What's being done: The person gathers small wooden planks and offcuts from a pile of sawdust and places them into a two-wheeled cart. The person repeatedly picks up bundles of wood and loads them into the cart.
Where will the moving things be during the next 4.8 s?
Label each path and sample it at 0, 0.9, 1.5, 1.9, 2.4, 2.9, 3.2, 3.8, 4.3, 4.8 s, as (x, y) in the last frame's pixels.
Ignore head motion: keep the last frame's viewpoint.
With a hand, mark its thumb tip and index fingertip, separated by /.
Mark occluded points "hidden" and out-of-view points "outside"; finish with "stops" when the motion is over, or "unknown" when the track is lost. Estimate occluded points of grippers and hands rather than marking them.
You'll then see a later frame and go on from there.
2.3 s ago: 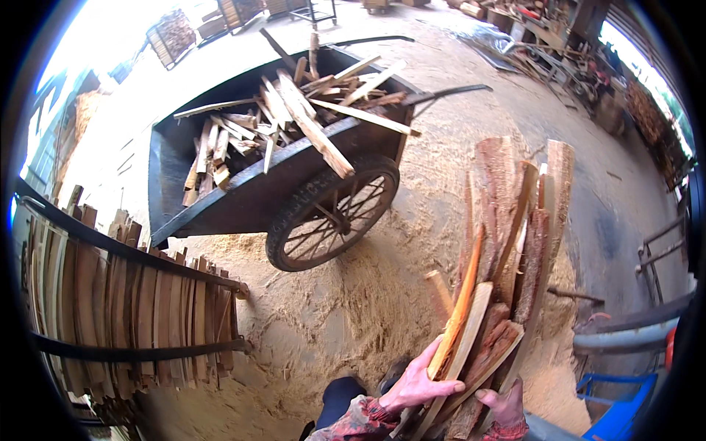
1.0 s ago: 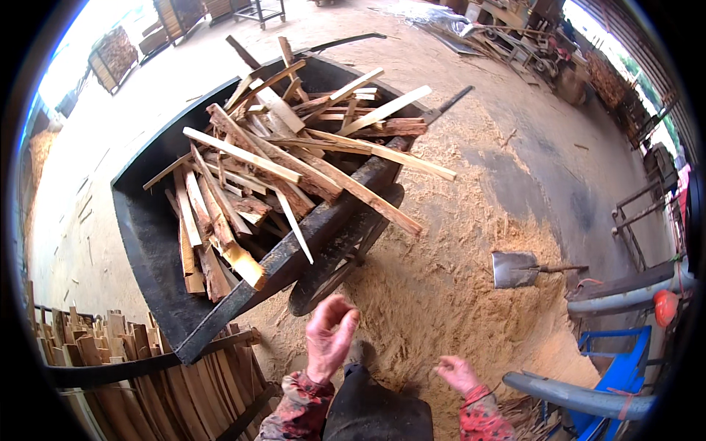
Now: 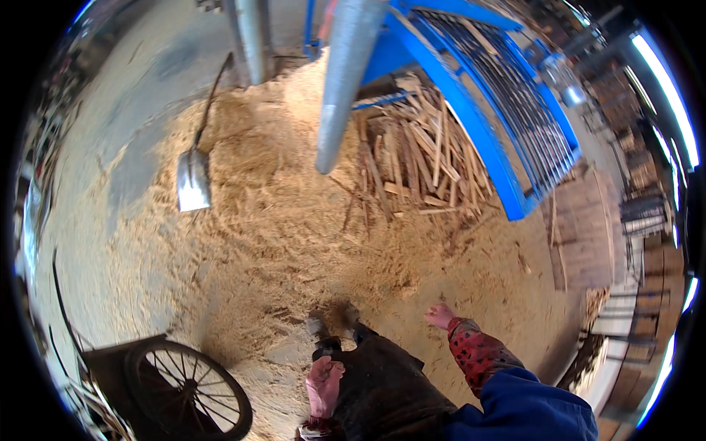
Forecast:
left hand: (338, 367)/(331, 359) (390, 349)/(385, 342) (405, 332)/(399, 331) (361, 260)/(361, 256) (341, 233)/(339, 233) (342, 202)/(338, 203) (356, 195)/(356, 193) (383, 177)/(360, 174) (377, 187)/(369, 184) (378, 180)/(371, 177)
right hand: (422, 318)/(429, 317) (434, 348)/(435, 348) (458, 302)/(463, 303) (424, 270)/(428, 272) (424, 211)/(427, 207) (448, 162)/(456, 156) (452, 162)/(459, 156) (435, 169)/(450, 155) (437, 168)/(450, 155) (438, 171)/(447, 164)

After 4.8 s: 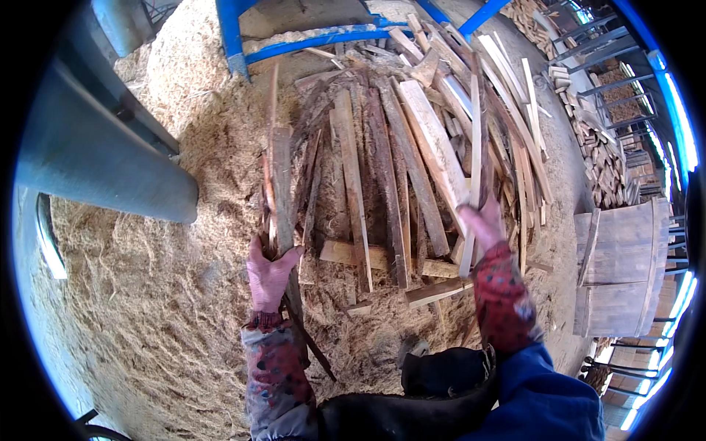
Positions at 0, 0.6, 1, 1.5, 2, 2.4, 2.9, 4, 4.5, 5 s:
bundle of thin wooden planks and offcuts: (353, 193) (364, 203) (357, 208) (355, 205) (338, 214) (340, 225) (341, 235) (344, 230) (346, 230) (349, 232)
left hand: (299, 246)/(283, 235) (314, 234)/(293, 221) (309, 235)/(289, 226) (312, 225)/(296, 226) (310, 243)/(287, 239) (316, 263)/(297, 252) (324, 260)/(288, 256) (322, 259)/(294, 260) (301, 262)/(301, 258) (308, 276)/(303, 263)
right hand: (461, 209)/(478, 188) (446, 210)/(469, 187) (416, 225)/(435, 209) (393, 213)/(396, 205) (364, 243)/(368, 228) (366, 254)/(376, 234) (413, 324)/(420, 305) (477, 303)/(488, 281) (432, 231)/(441, 205) (418, 240)/(426, 237)

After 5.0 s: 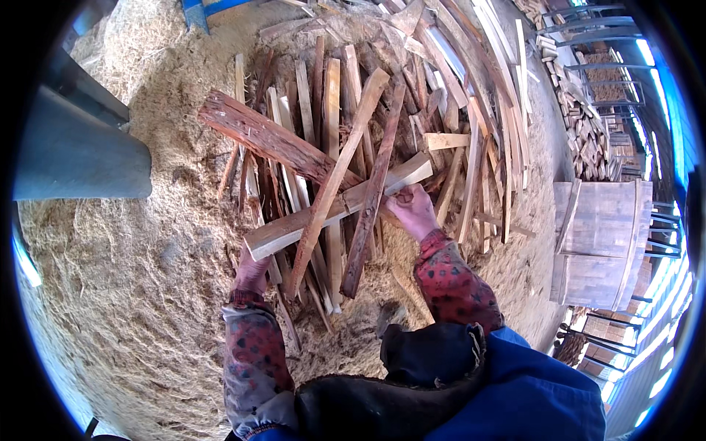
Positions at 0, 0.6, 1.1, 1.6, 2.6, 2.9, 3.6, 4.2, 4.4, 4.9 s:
left hand: (272, 245)/(266, 231) (276, 246)/(268, 232) (286, 240)/(277, 226) (287, 242)/(275, 226) (283, 237)/(259, 230) (282, 237)/(251, 233) (277, 238)/(257, 232) (283, 236)/(251, 234) (282, 237)/(255, 233) (288, 231)/(259, 229)
right hand: (391, 199)/(399, 196) (383, 187)/(388, 198) (347, 133)/(384, 110) (375, 206)/(382, 152) (421, 192)/(455, 174) (425, 194)/(455, 173) (464, 212)/(476, 188) (416, 204)/(440, 179) (406, 214)/(423, 194) (400, 198)/(418, 190)

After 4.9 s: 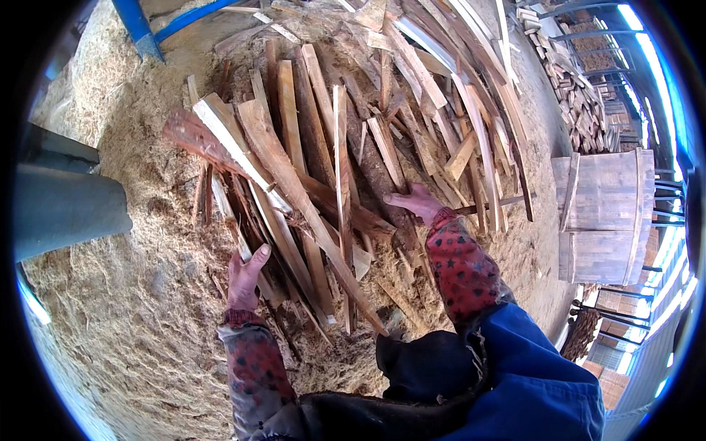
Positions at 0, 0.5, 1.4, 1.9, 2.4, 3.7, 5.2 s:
bundle of thin wooden planks and offcuts: (303, 204) (313, 197) (296, 198) (301, 198) (302, 196) (294, 310) hidden
left hand: (265, 247)/(243, 246) (284, 241)/(261, 238) (281, 236)/(269, 236) (285, 240)/(268, 234) (302, 246)/(270, 237) (296, 386)/(295, 345) unknown
right hand: (382, 197)/(403, 184) (390, 192)/(377, 187) (341, 236)/(349, 203) (348, 234)/(349, 206) (340, 251)/(357, 204) (343, 395)/(361, 317) unknown

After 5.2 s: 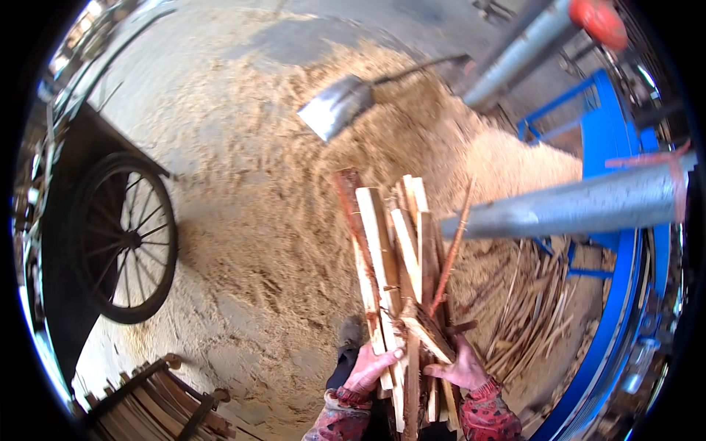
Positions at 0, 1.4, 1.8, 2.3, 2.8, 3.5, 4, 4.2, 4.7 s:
bundle of thin wooden planks and offcuts: (403, 292) hidden hidden (42, 295) (42, 295) (42, 295) hidden hidden hidden

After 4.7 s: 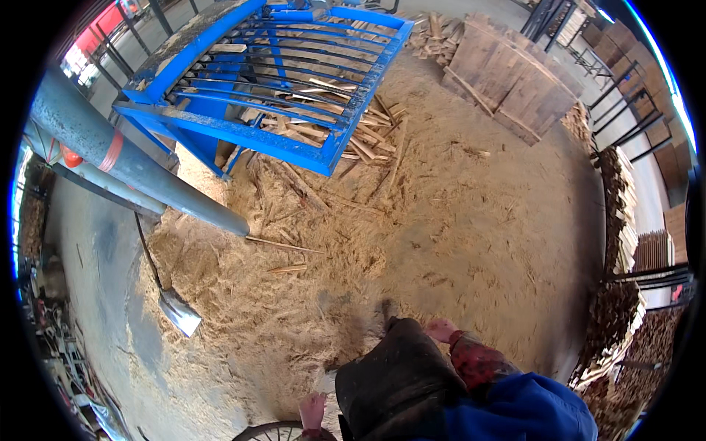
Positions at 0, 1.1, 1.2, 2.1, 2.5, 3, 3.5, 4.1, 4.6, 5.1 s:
left hand: (322, 397)/(320, 397) (331, 312)/(330, 314) (339, 306)/(337, 309) (402, 238)/(402, 246) (402, 174)/(403, 177) (446, 192)/(444, 198) (459, 170)/(459, 178) (431, 99)/(431, 105) (479, 106)/(481, 113) (451, 84)/(452, 89)
right hand: (422, 332)/(426, 328) (467, 297)/(468, 299) (470, 291)/(470, 293) (511, 239)/(510, 244) (521, 224)/(519, 231) (523, 164)/(523, 170) (510, 127)/(510, 134) (520, 117)/(522, 122) (468, 57)/(471, 60) (442, 55)/(446, 56)

